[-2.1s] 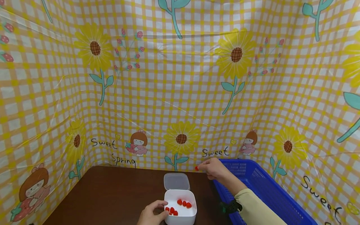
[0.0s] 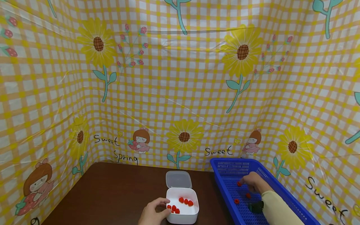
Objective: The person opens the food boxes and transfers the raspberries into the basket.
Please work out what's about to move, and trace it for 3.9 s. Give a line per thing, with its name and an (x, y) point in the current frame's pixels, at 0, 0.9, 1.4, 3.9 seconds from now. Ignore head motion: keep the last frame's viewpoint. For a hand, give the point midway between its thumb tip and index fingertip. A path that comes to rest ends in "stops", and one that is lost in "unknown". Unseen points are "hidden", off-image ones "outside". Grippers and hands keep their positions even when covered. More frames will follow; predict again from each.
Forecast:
right hand: (251, 181) (233, 172) (218, 172) unknown

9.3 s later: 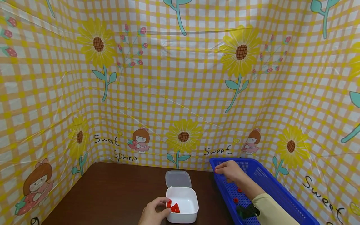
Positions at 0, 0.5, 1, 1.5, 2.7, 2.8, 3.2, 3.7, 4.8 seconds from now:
red raspberry: (216, 171) (228, 172) (235, 180) (231, 192) stops
right hand: (224, 169) (235, 171) (244, 179) (247, 179) (200, 180) (198, 182) (191, 192) (189, 205) unknown

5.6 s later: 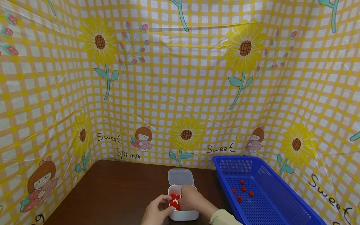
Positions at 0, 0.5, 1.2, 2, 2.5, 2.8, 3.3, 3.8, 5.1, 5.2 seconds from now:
right hand: (190, 200) (189, 198) (187, 198) (188, 199) (187, 200) (188, 200) (187, 200) (184, 197) (221, 173) (225, 173)

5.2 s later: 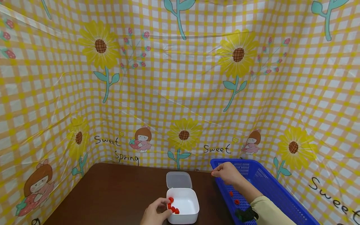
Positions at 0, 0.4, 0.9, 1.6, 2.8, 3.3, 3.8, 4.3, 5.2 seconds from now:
right hand: (221, 172) (232, 171) (240, 173) (244, 174) (249, 178) (248, 179) (250, 181) (249, 183) (220, 167)

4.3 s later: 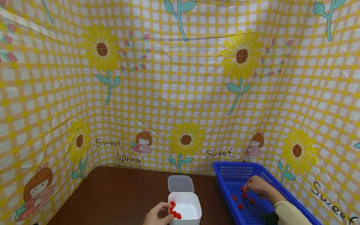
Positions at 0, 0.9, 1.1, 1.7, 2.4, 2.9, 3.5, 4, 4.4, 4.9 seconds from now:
right hand: (253, 188) (222, 172) (213, 174) (195, 187) (188, 200) (190, 210) (190, 214) unknown

